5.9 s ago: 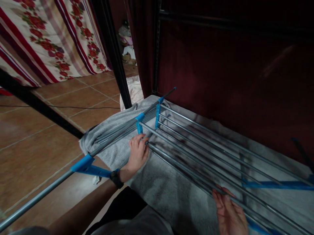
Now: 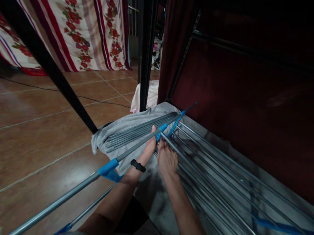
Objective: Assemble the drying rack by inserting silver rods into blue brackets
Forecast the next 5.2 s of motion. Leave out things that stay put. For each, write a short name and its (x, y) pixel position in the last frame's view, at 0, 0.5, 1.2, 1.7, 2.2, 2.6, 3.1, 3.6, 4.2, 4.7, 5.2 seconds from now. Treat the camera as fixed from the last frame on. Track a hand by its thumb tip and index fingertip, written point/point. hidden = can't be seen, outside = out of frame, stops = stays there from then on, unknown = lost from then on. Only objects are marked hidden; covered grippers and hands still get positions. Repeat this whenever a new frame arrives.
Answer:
silver drying rack with blue brackets: (206, 176) (207, 178) (207, 179) (207, 178) (205, 177) (204, 176) (205, 177) (205, 179) (209, 178) (207, 183) (204, 177)
right hand: (161, 147)/(161, 138) (162, 146)/(161, 141) (162, 161)/(159, 150) (169, 165)/(165, 157) (169, 164)/(165, 155) (167, 162)/(166, 156) (167, 160)/(165, 156) (166, 178)/(160, 164) (206, 140)/(203, 134) (194, 133)/(192, 132) (196, 132)/(192, 131)

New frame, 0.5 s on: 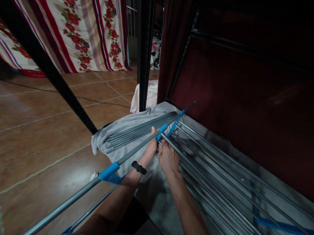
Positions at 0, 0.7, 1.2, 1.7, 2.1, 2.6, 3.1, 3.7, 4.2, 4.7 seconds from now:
right hand: (161, 146)/(161, 141) (161, 161)/(159, 150) (169, 165)/(164, 156) (169, 163)/(165, 155) (167, 161)/(165, 156) (167, 160)/(165, 155) (166, 178)/(159, 164) (206, 139)/(202, 133) (193, 133)/(191, 132) (195, 131)/(191, 131)

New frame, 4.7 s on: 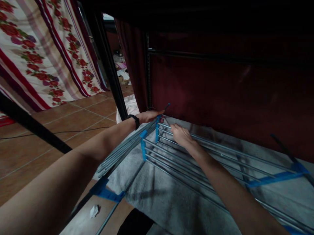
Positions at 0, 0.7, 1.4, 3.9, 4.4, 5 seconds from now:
silver drying rack with blue brackets: (191, 164) (190, 165) (188, 164) (188, 171) (188, 174) (187, 168)
right hand: (173, 130)/(171, 130) (169, 127)/(172, 129) (170, 127)/(172, 127) (253, 230)/(270, 234) (253, 230)/(272, 234) (254, 227)/(265, 230)

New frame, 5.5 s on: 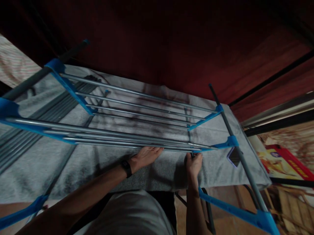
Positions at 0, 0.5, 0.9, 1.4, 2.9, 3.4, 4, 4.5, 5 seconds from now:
left hand: (155, 153)/(162, 151) (154, 153)/(163, 150) (153, 153)/(163, 150) (153, 153)/(163, 150) (152, 153)/(158, 152) (138, 152)/(136, 150) (131, 151)/(132, 150) (145, 170)/(160, 168) (165, 140)/(167, 136)
right hand: (190, 153)/(193, 154) (190, 153)/(193, 154) (190, 152)/(193, 154) (191, 153)/(193, 153) (191, 152)/(193, 153) (190, 153)/(195, 152) (189, 153)/(193, 155) (200, 154)/(205, 150) (216, 149)/(224, 143)

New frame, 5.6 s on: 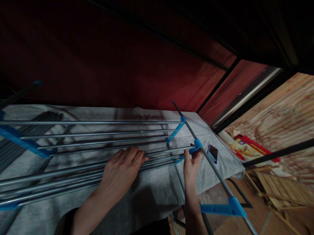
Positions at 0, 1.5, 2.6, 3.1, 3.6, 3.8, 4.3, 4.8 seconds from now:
silver drying rack with blue brackets: (123, 157) (122, 156) (115, 165) (110, 163) (120, 163) (120, 163) (124, 160) (125, 160)
left hand: (143, 157)/(141, 158) (143, 157)/(141, 158) (143, 163)/(143, 162) (142, 166)/(145, 162) (103, 209)/(108, 209) (65, 212)/(73, 210) (10, 230)/(14, 208) (15, 218)/(25, 207)
right hand: (187, 150)/(194, 145) (204, 145)/(193, 147) unknown

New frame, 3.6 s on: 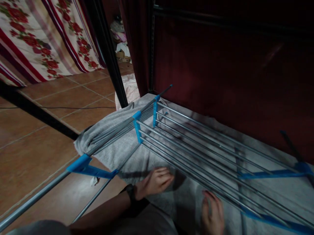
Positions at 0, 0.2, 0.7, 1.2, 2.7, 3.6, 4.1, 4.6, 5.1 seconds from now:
silver drying rack with blue brackets: (189, 155) (189, 155) (191, 156) (192, 157) (187, 152) (183, 152) (191, 161) (194, 154) (194, 150)
left hand: (171, 179)/(172, 181) (155, 160)/(156, 163) (137, 149)/(141, 141) (140, 145)/(143, 143) unknown
right hand: (205, 199)/(204, 190) (186, 185)/(185, 175) (185, 177)/(184, 171) (184, 177)/(184, 170) (245, 215)/(245, 211) (242, 206)/(244, 208) unknown

